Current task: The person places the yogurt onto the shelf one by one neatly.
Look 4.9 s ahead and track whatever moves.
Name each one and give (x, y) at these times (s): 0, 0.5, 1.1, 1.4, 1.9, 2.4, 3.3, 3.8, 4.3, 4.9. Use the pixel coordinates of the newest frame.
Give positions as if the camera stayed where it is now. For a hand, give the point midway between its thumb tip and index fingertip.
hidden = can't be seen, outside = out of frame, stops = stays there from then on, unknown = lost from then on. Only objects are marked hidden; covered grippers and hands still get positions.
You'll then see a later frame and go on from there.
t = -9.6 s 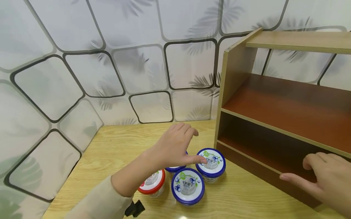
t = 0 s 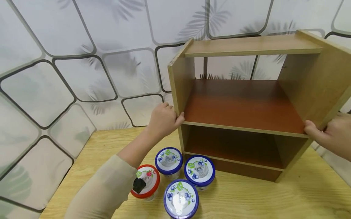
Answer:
wooden shelf unit: (244, 111) (235, 110) (229, 109) (219, 108) (211, 107) (207, 107) (203, 107) stops
left hand: (176, 118) (171, 119) (166, 122) (157, 124) (150, 125) (149, 125) (144, 128) (146, 131) (136, 149) (123, 186)

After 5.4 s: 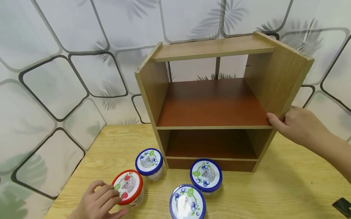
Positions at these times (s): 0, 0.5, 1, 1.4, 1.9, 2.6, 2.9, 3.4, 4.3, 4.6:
red-lidded strawberry yogurt tub: (129, 189) (129, 189) (126, 191) (127, 191) (124, 187) (132, 178) (141, 174) (156, 166) (182, 149) (190, 138)
left hand: (124, 206) (122, 205) (122, 206) (123, 204) (121, 200) (128, 192) (137, 189) (149, 181) (173, 157) (179, 146)

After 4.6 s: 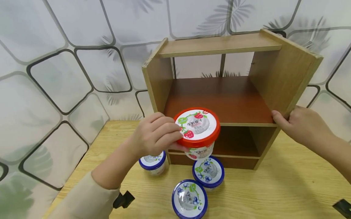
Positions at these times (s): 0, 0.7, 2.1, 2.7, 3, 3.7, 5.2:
red-lidded strawberry yogurt tub: (197, 133) (220, 113) (240, 99) (244, 96) stops
left hand: (184, 141) (209, 116) (231, 97) (234, 92) (234, 88) (232, 97) (208, 142)

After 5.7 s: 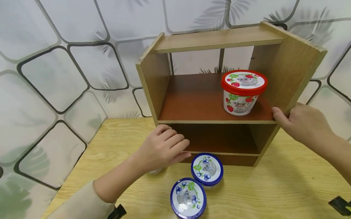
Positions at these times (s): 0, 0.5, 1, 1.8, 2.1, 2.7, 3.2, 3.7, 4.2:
blue-lidded blueberry yogurt tub: (155, 169) (155, 169) (155, 169) (155, 169) (155, 169) (150, 157) stops
left hand: (188, 148) (173, 149) (156, 154) (141, 158) (139, 155) (141, 162) (144, 164) (144, 166) (145, 169)

